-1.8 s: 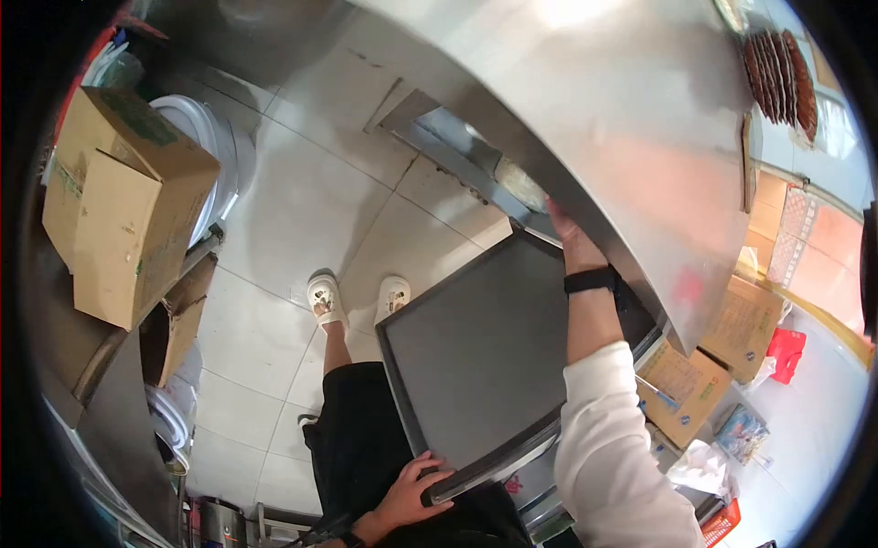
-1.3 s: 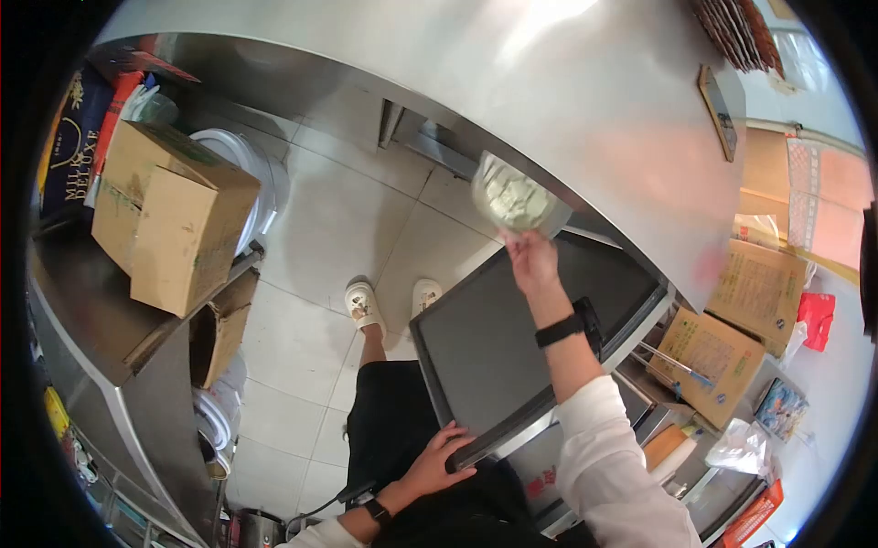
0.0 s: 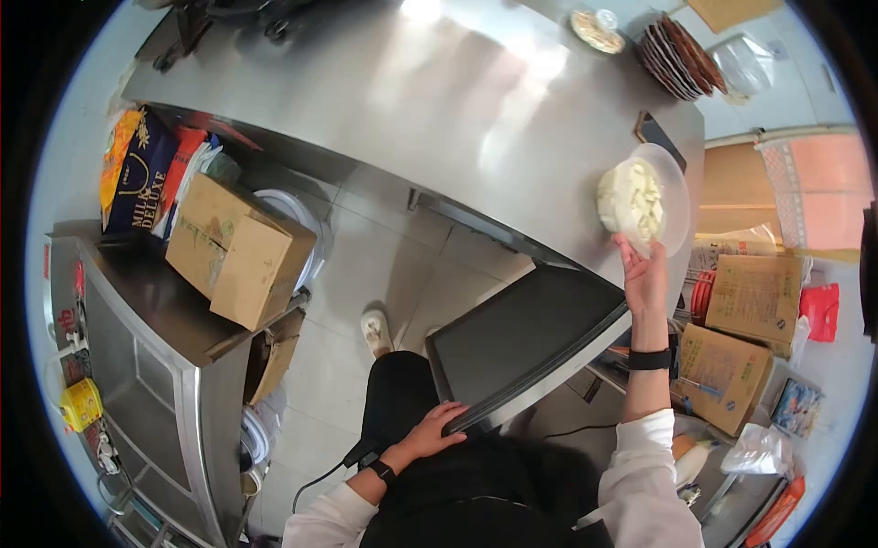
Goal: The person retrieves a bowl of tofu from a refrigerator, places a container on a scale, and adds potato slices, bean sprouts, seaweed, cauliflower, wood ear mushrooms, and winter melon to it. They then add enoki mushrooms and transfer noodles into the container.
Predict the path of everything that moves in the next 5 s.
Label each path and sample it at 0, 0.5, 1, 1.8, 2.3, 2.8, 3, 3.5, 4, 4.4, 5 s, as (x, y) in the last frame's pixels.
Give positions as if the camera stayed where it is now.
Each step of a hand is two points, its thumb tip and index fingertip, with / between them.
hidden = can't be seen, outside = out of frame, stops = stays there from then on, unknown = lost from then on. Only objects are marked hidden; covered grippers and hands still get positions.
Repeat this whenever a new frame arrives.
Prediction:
clear plastic bowl of tofu: (641, 200) (640, 203) (640, 203) (640, 203) (640, 203) (640, 203) (640, 203) (640, 203) (651, 200) (684, 304) outside
steel refrigerator door: (521, 342) (499, 346) (521, 350) (552, 372) (552, 393) (551, 374) (547, 374) (521, 343) hidden hidden hidden
clear plastic bowl of yellow noodles: hidden hidden hidden hidden hidden hidden hidden (367, 367) (217, 374) (258, 309) (702, 510)
left hand: (466, 438)/(466, 407) (462, 436)/(476, 413) (470, 441)/(476, 415) (417, 290)/(426, 288) (470, 213)/(467, 205) (472, 228)/(467, 218) (460, 254)/(457, 241) (320, 400)/(322, 347) (185, 410)/(196, 390) (198, 361)/(210, 316) (726, 543)/(739, 474)
right hand: (648, 242)/(631, 233) (460, 232)/(458, 227) (502, 240)/(505, 234) (543, 433)/(581, 418) (551, 439)/(579, 439) (542, 439)/(570, 439) (542, 443)/(571, 439) (526, 412)/(555, 403) (636, 221)/(625, 210) (661, 353)/(661, 327) outside

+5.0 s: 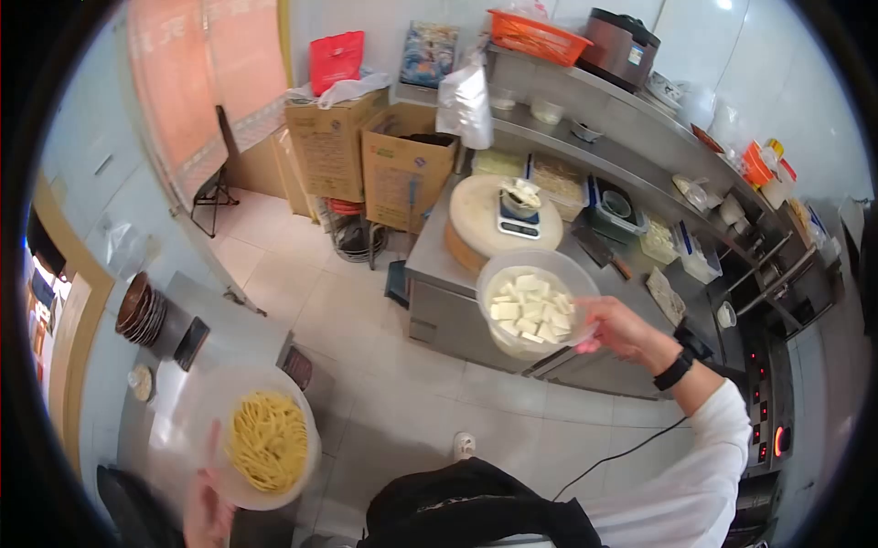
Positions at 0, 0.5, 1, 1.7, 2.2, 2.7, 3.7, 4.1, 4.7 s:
clear plastic bowl of tofu: (535, 304) (663, 197) (646, 155) (625, 142) (619, 151) stops
clear plastic bowl of yellow noodles: (257, 438) (478, 155) (596, 189) (615, 212) (597, 253) (583, 243) (579, 266) (580, 268) (582, 249)
left hand: (215, 472)/(216, 433) (449, 133)/(434, 137) (573, 183)/(562, 185) (605, 210)/(590, 214) (591, 259)/(574, 254) (578, 250)/(560, 246) (570, 276)/(557, 263) (568, 277)/(559, 264) (578, 264)/(567, 242)
right hand: (584, 316)/(562, 310) (688, 212)/(678, 215) (661, 165)/(656, 170) (641, 146)/(647, 149) (620, 147)/(615, 146) (631, 136)/(631, 137) (581, 274)/(571, 261) (585, 279)/(576, 268) (591, 262)/(588, 257)

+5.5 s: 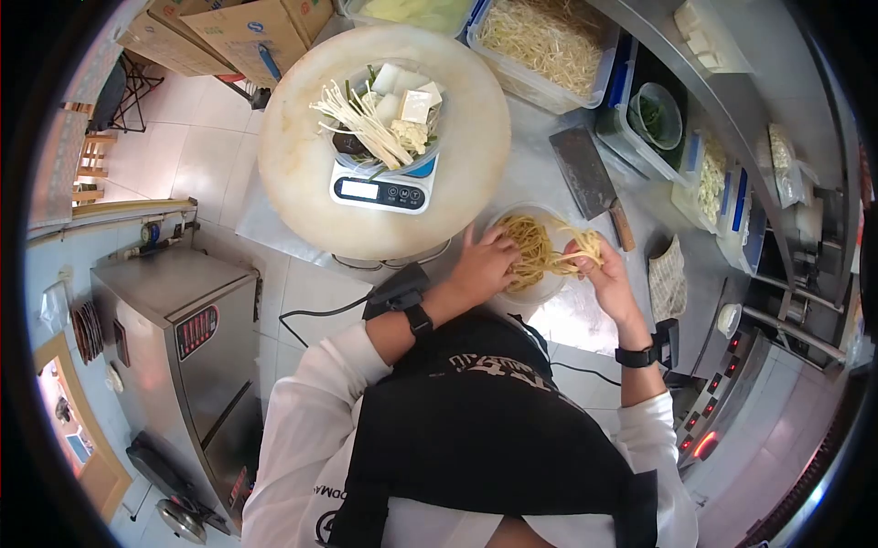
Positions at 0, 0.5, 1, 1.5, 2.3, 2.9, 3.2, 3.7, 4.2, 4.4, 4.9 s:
handful of yellow noodles: (579, 251) (592, 80) (379, 102) (396, 114) stops
few yellow noodle strands: hidden hidden hidden hidden (548, 249) outside (403, 99) hidden hidden hidden hidden
left hand: (513, 278)/(516, 259) (473, 293)/(486, 272) (343, 287)/(347, 271) (365, 280)/(373, 264) (391, 295)/(399, 280) (387, 298)/(396, 282) (359, 291)/(367, 276) (353, 267)/(362, 252) (395, 298)/(404, 283) (389, 304)/(398, 289) (382, 320)/(388, 306)
right hand: (577, 256)/(571, 249) (606, 66)/(576, 49) (385, 141)/(359, 92) (523, 251)/(521, 243) (555, 251)/(551, 256) (520, 3)/(489, 23) (407, 101)/(411, 94) (534, 197)/(532, 193) (537, 248)/(538, 244) (568, 191)/(566, 183) (437, 24)/(433, 19)

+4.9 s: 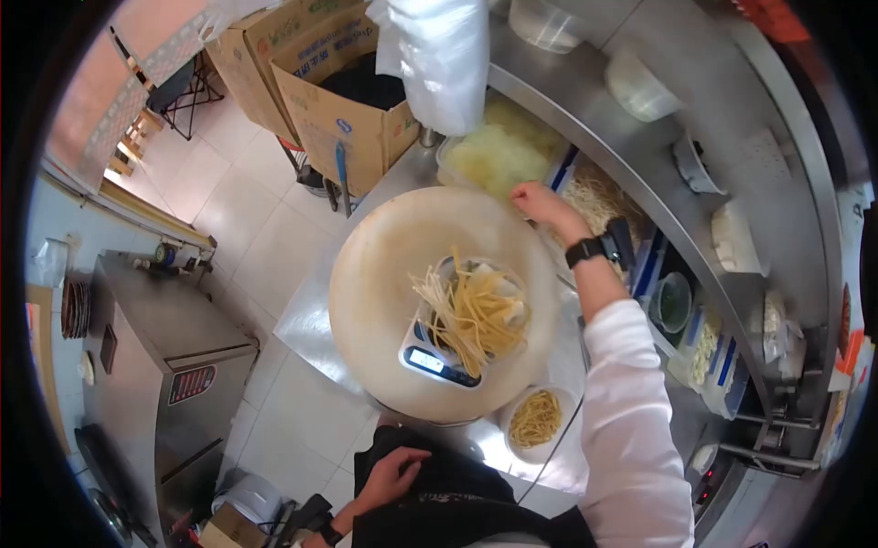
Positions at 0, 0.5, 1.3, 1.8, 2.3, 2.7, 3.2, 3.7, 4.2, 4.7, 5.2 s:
pale potato slice: hidden (506, 181) (467, 286) (469, 288) (469, 288) (469, 288) (469, 288) (469, 288) (469, 288) (469, 288) hidden
left hand: (418, 465)/(426, 454) (408, 456)/(414, 444) (426, 462)/(434, 450) (348, 477)/(357, 462) (228, 471)/(230, 432) (652, 454)/(607, 411) (554, 468)/(545, 462) (537, 456)/(540, 451) (513, 465)/(520, 458) (513, 466)/(519, 459) (466, 405)/(463, 387)
right hand: (517, 201)/(513, 191) (511, 190)/(520, 189) (517, 310)/(495, 292) (755, 448)/(756, 432) (755, 489)/(756, 487) (696, 370)/(697, 366) (676, 371)/(683, 363) (679, 365)/(682, 357) (683, 359)/(682, 354) (687, 353)/(684, 349) (709, 353)/(706, 351)

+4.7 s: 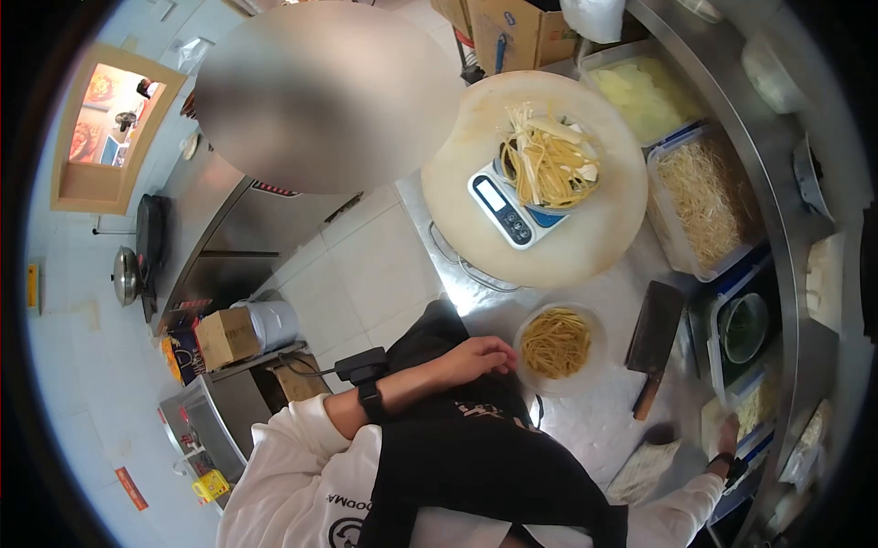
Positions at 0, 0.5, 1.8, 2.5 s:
round container of mixed vegetables: (549, 162) (549, 162) (558, 464) outside
pale potato slice: (551, 126) hidden (586, 468) outside
left hand: (505, 358)/(516, 359) (496, 212)/(505, 209) (510, 463)/(538, 445) outside
right hand: (725, 416)/(725, 411) (743, 429)/(742, 425) outside outside

